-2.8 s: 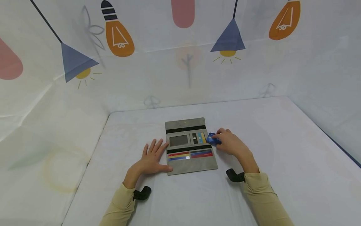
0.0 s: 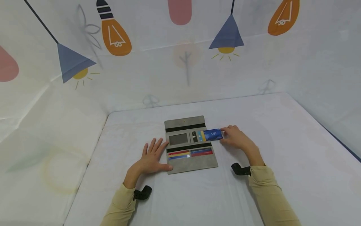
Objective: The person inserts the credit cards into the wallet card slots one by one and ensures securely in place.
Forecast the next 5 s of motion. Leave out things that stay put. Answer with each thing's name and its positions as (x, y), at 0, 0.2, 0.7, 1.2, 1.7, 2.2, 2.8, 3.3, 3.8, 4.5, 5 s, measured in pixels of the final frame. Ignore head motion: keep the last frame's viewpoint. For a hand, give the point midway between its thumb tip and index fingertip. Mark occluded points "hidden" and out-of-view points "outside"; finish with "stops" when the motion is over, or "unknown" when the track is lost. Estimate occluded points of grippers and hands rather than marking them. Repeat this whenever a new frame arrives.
right hand: (223, 137) (222, 137) (220, 139) (217, 139) (213, 140) (210, 140) stops

